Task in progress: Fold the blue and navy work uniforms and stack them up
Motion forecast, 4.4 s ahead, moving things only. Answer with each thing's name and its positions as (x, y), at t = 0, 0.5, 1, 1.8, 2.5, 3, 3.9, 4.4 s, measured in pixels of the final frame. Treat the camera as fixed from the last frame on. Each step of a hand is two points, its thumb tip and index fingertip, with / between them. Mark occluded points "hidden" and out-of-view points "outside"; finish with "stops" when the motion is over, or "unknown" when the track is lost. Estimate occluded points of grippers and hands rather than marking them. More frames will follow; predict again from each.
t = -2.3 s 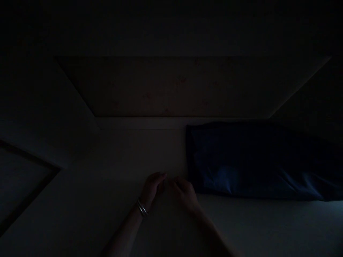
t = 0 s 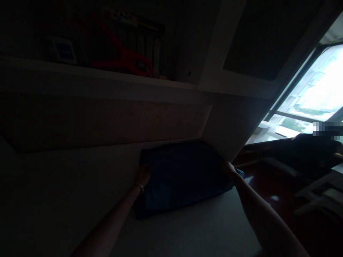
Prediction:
blue work shirt with thin yellow stripes: (185, 177) (189, 219) (190, 226) outside outside (53, 251) (74, 230) outside
left hand: (152, 166)/(153, 165) (157, 214)/(155, 211) (138, 186)/(142, 183) outside (40, 219)/(44, 208) outside (57, 184)/(62, 178) outside
right hand: (217, 154)/(218, 154) (244, 200)/(245, 196) unknown

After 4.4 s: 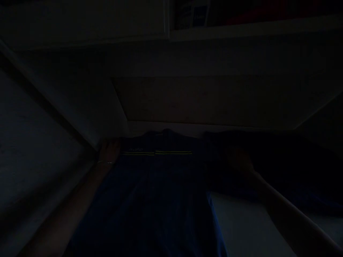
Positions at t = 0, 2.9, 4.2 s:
left hand: (118, 148)/(121, 142) (156, 196)/(158, 190) (128, 151)/(124, 150)

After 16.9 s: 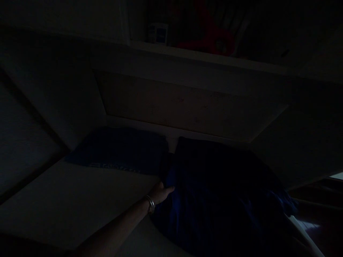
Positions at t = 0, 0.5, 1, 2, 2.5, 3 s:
navy and royal blue work shirt: (225, 196) (161, 165) (120, 145) (128, 143) stops
navy and royal blue work shirt: hidden (269, 184) (269, 184) (224, 176) (220, 194) (216, 211)

